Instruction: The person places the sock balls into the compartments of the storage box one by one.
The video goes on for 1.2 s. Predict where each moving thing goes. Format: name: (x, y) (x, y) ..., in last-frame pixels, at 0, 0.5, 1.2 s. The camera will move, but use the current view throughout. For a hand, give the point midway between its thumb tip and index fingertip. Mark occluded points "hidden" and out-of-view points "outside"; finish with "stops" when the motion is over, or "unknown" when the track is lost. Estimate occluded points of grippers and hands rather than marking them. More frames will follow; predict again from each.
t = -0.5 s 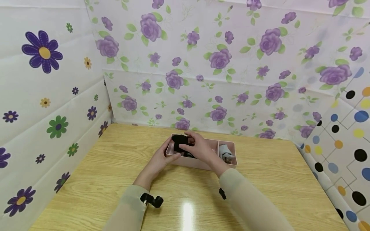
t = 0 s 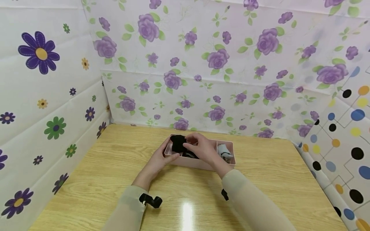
right hand: (182, 140) (181, 142) (200, 144)

